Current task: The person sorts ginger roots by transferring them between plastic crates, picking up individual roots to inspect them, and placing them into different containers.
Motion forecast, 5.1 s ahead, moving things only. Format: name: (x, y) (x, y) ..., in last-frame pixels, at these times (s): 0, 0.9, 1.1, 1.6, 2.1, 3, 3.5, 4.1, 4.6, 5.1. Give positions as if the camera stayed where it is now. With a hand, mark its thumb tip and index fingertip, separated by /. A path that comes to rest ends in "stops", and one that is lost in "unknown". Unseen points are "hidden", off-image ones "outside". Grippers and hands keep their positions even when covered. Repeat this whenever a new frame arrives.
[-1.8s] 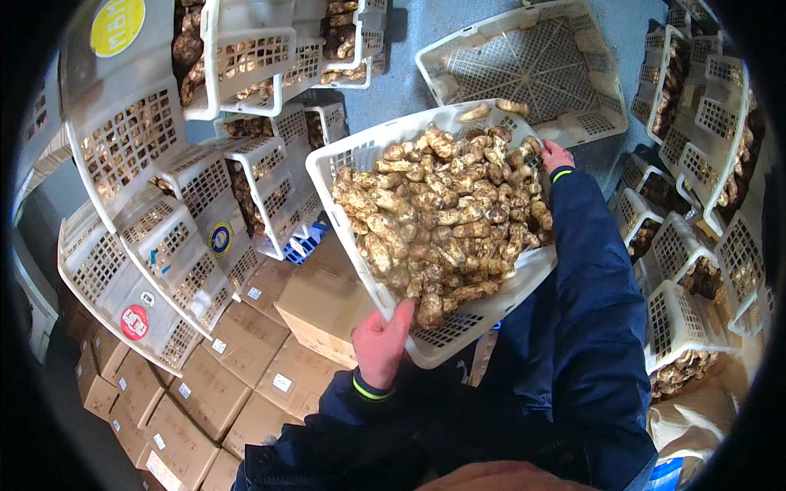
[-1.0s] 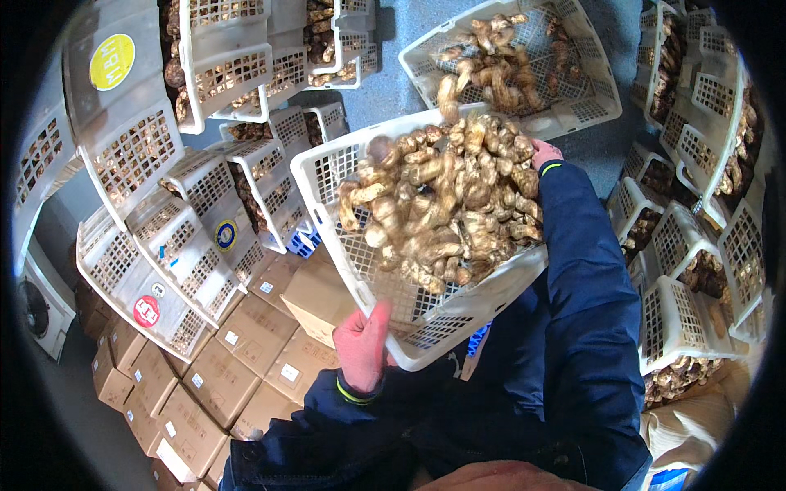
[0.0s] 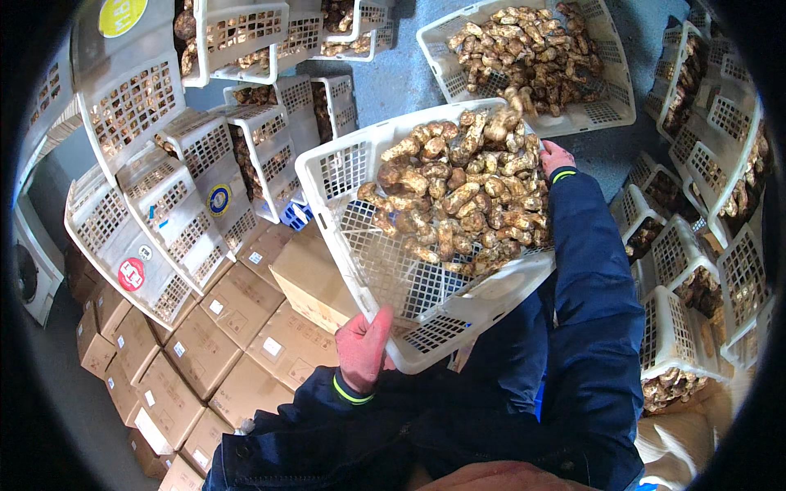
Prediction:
white plastic crate: (425, 228) (426, 230) (429, 229) (390, 189) (432, 165) (434, 166) (428, 159) (419, 151) (433, 191) (433, 206)
left hand: (383, 310)/(392, 328) (373, 309)/(384, 327) (372, 306)/(383, 319) (327, 279)/(329, 282) (363, 227)/(360, 229) (362, 224)/(361, 227) (361, 220)/(358, 228) (357, 223)/(354, 226) (328, 236)/(335, 248) (328, 244)/(337, 255)
right hand: (540, 150)/(541, 142) (539, 153)/(540, 147) (540, 155)/(541, 150) (514, 134)/(516, 124) (521, 36)/(529, 30) (510, 13)/(515, 14) (540, 38)/(527, 33) (528, 122)/(529, 113) (566, 169)/(567, 160) (563, 170)/(560, 167)

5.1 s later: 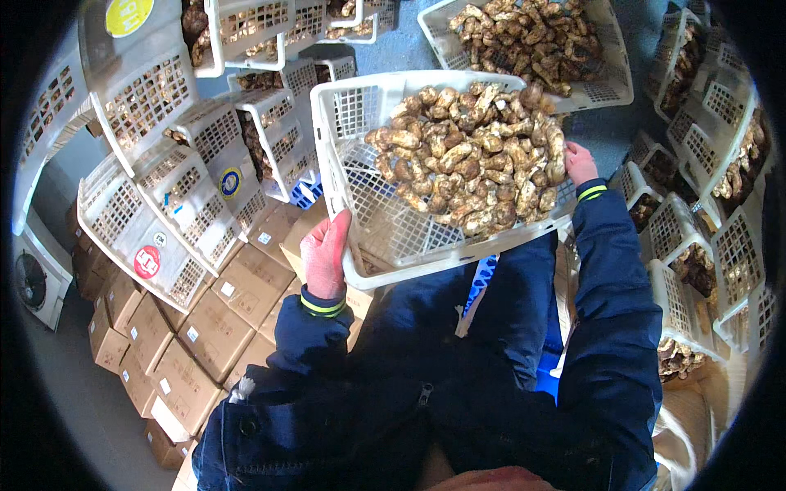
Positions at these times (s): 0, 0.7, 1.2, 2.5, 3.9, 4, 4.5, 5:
white plastic crate: (440, 178) (452, 174) (453, 188) (471, 182) (363, 172) (368, 170) stops
left hand: (344, 214)/(352, 225) (341, 203)/(348, 219) (326, 222)/(342, 230) (358, 214)/(355, 188) (297, 245)/(306, 240) (298, 243)/(308, 239) (302, 236)/(310, 230) (305, 237)/(313, 234)
right hand: (564, 146)/(561, 143) (580, 148)/(575, 146) (597, 156)/(594, 153) (604, 150)/(607, 155) (555, 19)/(565, 4) (544, 21)/(557, 4) (499, 127)/(488, 115) (540, 41)/(533, 23)

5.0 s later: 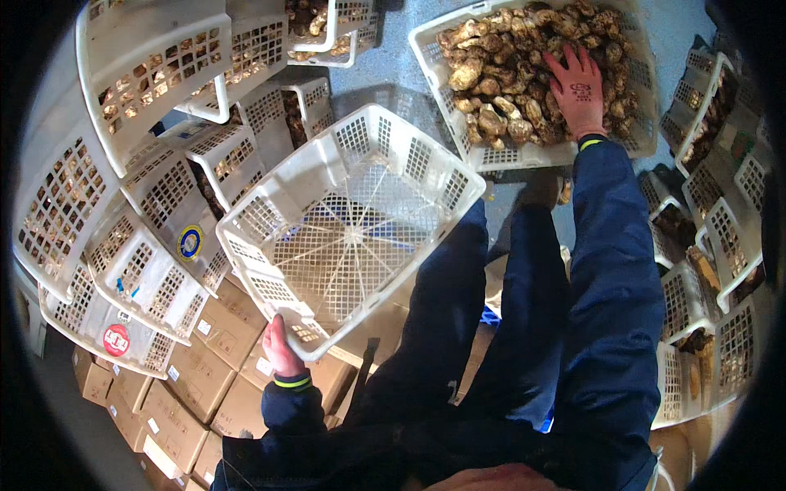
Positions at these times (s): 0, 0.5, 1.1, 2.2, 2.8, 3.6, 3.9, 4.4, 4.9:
white plastic crate: (351, 232) (361, 225) (360, 219) (368, 211) (374, 217) (383, 211) (382, 210) (375, 234) (309, 291)
small brown root: (566, 191) (566, 191) (566, 191) (566, 191) (566, 191) (570, 189) (582, 178) (612, 147) hidden
left hand: (279, 318)/(287, 312) (281, 318)/(290, 311) (285, 310)/(293, 308) (280, 305)/(290, 296) (288, 304)/(302, 299) (269, 288)/(281, 286) (270, 291)/(283, 283) (292, 302)/(301, 302) (283, 337)/(292, 348)
right hand: (560, 76)/(554, 53) (488, 144)/(472, 126) (472, 103)/(460, 83) (547, 45)/(544, 19) (573, 54)/(547, 29) (570, 190)/(578, 190) (571, 186)/(577, 187) (608, 145)/(618, 142) (574, 227)/(573, 216)

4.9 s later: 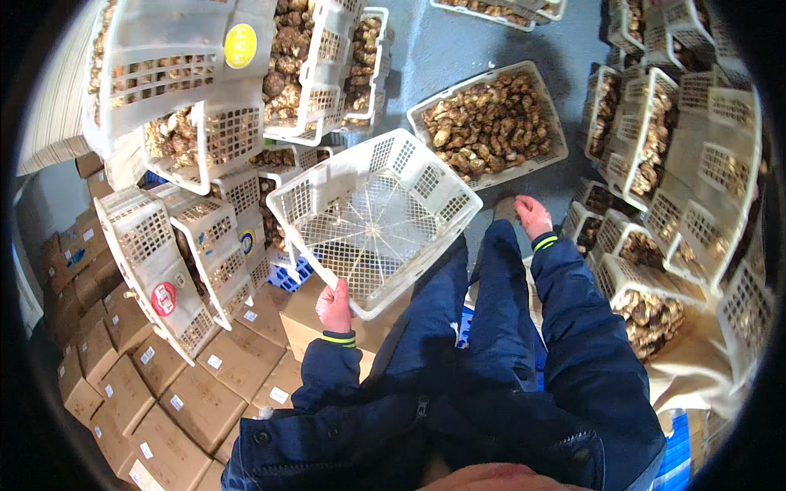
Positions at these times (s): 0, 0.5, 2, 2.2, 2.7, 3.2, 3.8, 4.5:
white plastic crate: (373, 225) (459, 198) (497, 133) stops
pale-stemmed root: hidden hidden (638, 293) (638, 307) (642, 322) (641, 331) (442, 251) (287, 259)
left hand: (341, 281)/(345, 292) (357, 237)/(351, 242) (564, 294)/(559, 288) (569, 309)/(564, 301) (567, 307)/(562, 303) (615, 358)/(617, 345) (414, 324)/(428, 306) (266, 279)/(272, 274)
right hand: (518, 205)/(518, 201) (539, 233)/(541, 229) (662, 330)/(666, 326) (644, 334)/(659, 327) (642, 358)/(647, 349) (646, 383)/(642, 374) (455, 338)/(455, 311) (384, 229)/(400, 225)

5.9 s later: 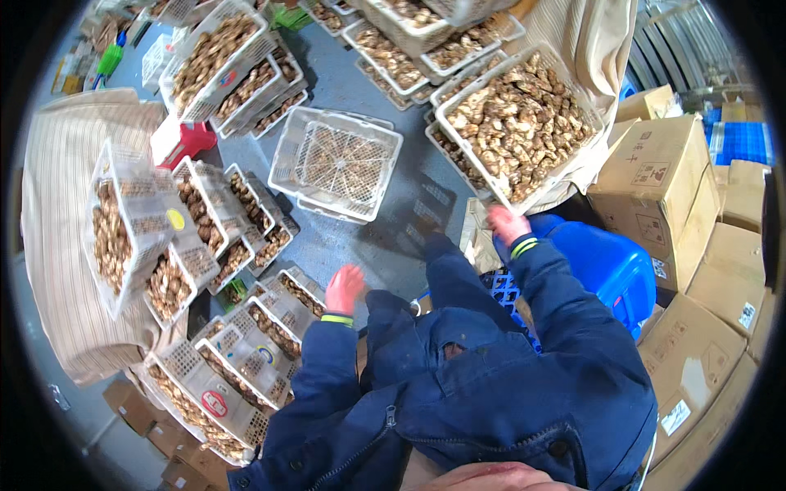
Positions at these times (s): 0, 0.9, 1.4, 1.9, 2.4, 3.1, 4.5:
white plastic crate: (519, 129) (512, 134) (457, 184) (308, 273) (280, 272) (291, 249) (282, 221)
left hand: (339, 273)/(349, 268) (474, 166)/(466, 168) (387, 225)/(387, 225) (254, 321)/(261, 329) (231, 288)/(235, 296) (248, 275)/(252, 284) (246, 265)/(251, 272)
right hand: (487, 216)/(484, 213) (582, 97)/(585, 90) (562, 144)/(557, 139) (379, 201)/(375, 194) (346, 202)/(346, 198) (355, 187)/(354, 185) (381, 168)/(379, 171)

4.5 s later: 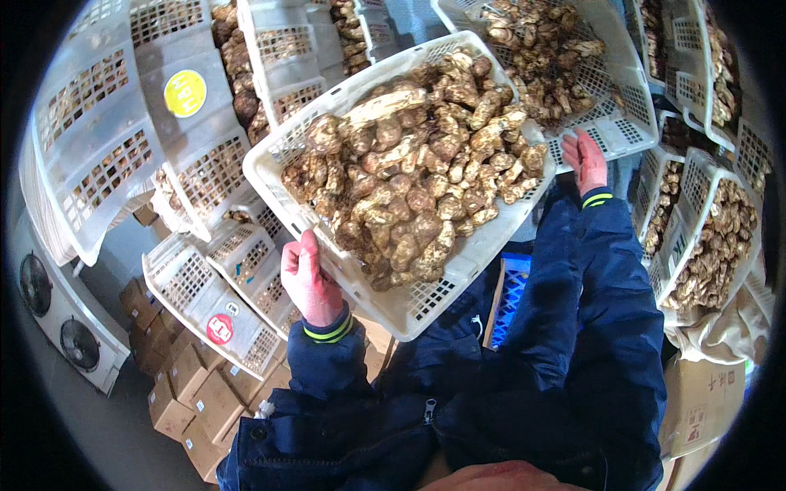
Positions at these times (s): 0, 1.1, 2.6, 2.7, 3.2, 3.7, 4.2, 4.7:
white plastic crate: (403, 182) (406, 185) (416, 173) (414, 171) (411, 170) (415, 173) (417, 184) (423, 198)
large bulbous brown root: hidden hidden hidden hidden (582, 58) (592, 71) (600, 89) (546, 53)
left hand: (304, 238)/(310, 255) (320, 240)/(327, 260) (306, 250)/(310, 262) (302, 247)/(308, 253) (298, 247)/(311, 265) (308, 249)/(314, 257) (319, 234)/(323, 246) (331, 212)/(334, 229)
right hand: (582, 137)/(574, 130) (555, 185)/(553, 180) (599, 52)/(595, 39) (602, 50)/(594, 36) (596, 70)/(592, 49) (590, 85)/(601, 75) (598, 126)/(588, 104) (569, 107)/(604, 67)

